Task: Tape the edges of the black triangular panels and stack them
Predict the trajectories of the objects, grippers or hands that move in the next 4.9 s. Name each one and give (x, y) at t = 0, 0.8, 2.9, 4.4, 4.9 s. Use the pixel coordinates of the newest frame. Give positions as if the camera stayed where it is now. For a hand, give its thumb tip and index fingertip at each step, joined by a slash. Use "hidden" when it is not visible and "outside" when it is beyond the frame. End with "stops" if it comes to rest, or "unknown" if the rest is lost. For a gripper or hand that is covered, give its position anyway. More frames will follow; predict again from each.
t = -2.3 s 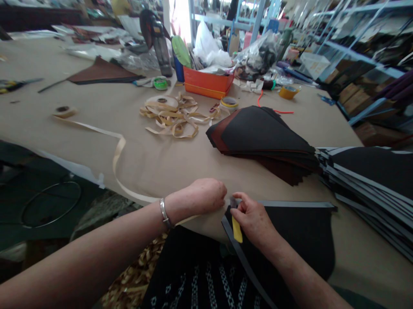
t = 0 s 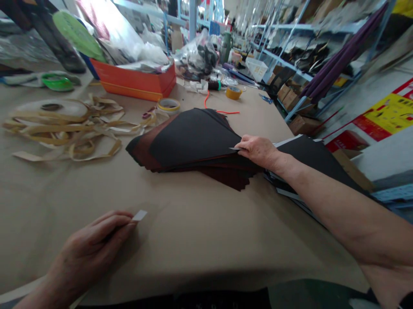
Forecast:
black triangular panel: (192, 138) (219, 195) (224, 198) stops
yellow-handled blade: (237, 149) (265, 244) (295, 233) (274, 229) (241, 227)
beige double-sided tape strip: (137, 218) (155, 269) (204, 233) (57, 225) (28, 232)
left hand: (134, 228)/(138, 229) (146, 275)/(148, 283) (182, 232)/(163, 243) unknown
right hand: (239, 151)/(236, 150) (274, 234)/(260, 230) (290, 237)/(296, 240) (263, 238)/(268, 244) (236, 240)/(235, 236)

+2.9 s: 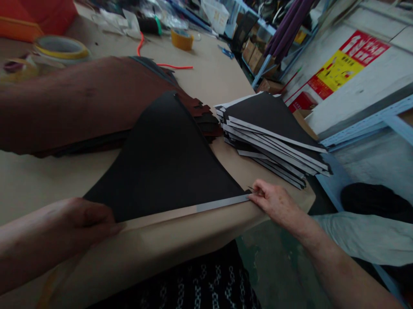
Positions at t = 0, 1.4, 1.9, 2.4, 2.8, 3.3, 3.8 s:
yellow-handled blade: (254, 191) (233, 193) (192, 202) (65, 235) (87, 227) (108, 254) (105, 260)
beige double-sided tape strip: (145, 221) outside hidden hidden hidden hidden hidden
right hand: (250, 195)/(255, 196) (223, 205)/(229, 208) (185, 217)/(188, 212) (28, 236)/(36, 248) (76, 230)/(86, 241) (90, 248)/(91, 218) (94, 248)/(88, 225)

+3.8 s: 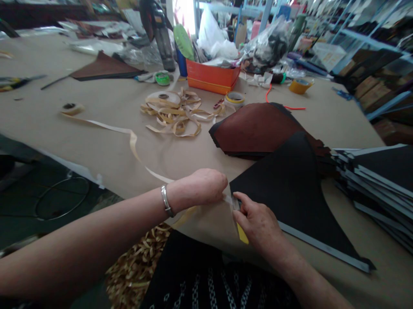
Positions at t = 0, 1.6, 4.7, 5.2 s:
black triangular panel: (297, 195) (293, 255) (300, 252) (300, 252)
yellow-handled blade: (240, 222) outside (358, 217) (352, 214)
beige double-sided tape strip: hidden (249, 244) (153, 212) (146, 207)
right hand: (238, 211)/(233, 196) (359, 307)/outside (343, 218)/(347, 215) (342, 216)/(343, 214)

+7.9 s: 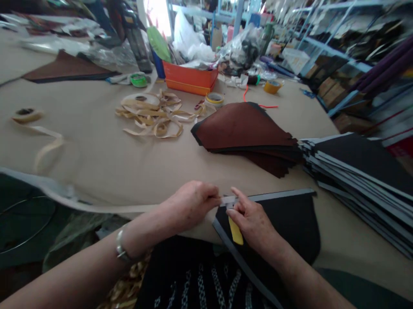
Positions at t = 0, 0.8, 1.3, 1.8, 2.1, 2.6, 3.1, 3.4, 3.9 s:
black triangular panel: (279, 230) (263, 230) outside (379, 152) stops
black triangular panel with brown back: (243, 127) (243, 127) (243, 127) (243, 127) (238, 122) (251, 148) (268, 182) (259, 191) (259, 183)
yellow-handled blade: (234, 225) (333, 259) outside (304, 137) hidden hidden hidden (261, 144) (302, 213)
beige double-sided tape strip: (139, 209) hidden hidden (204, 182) (204, 182) (206, 182) (199, 178) (222, 201) (243, 212)
right hand: (231, 211)/(228, 194) (319, 247)/(319, 260) outside (304, 141)/(301, 131) (279, 135)/(274, 139) unknown

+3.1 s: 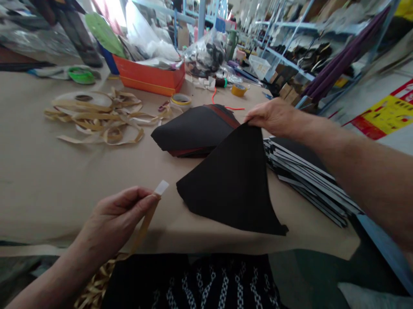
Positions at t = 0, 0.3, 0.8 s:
black triangular panel with brown back: (232, 185) (225, 194) (226, 186)
yellow-handled blade: hidden (226, 147) (268, 208)
beige double-sided tape strip: (159, 190) (189, 209) (213, 217)
left hand: (157, 200)/(158, 202) (185, 211)/(181, 218) (211, 217)/(206, 227)
right hand: (248, 124)/(244, 127) (226, 153)/(220, 140) (265, 211)/(259, 205)

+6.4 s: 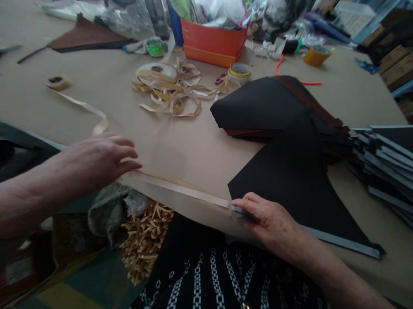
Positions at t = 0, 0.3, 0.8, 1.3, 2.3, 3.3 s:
black triangular panel with brown back: (297, 180) (297, 180) (297, 180) (297, 180) (297, 180) (311, 249)
yellow-handled blade: (244, 214) (252, 204) (246, 224) (244, 227) (356, 182) outside
beige double-sided tape strip: (174, 187) (162, 185) (151, 192) (151, 193) (247, 202) (284, 219)
right hand: (244, 219)/(231, 211) (256, 204)/(254, 213) (242, 215)/(238, 207) (240, 217)/(233, 199) (342, 186)/(338, 183) (381, 261)/(371, 261)

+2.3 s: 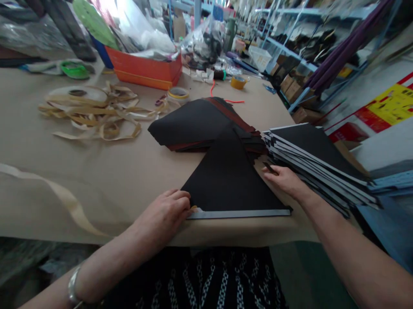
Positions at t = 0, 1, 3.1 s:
black triangular panel with brown back: (231, 180) (249, 230) (237, 222)
yellow-handled blade: (270, 169) (305, 213) (275, 165)
beige double-sided tape strip: (194, 209) (224, 214) (197, 217)
left hand: (193, 207)/(187, 217) (224, 212)/(213, 223) unknown
right hand: (264, 174)/(263, 173) (287, 219)/(286, 222) (271, 170)/(272, 171)

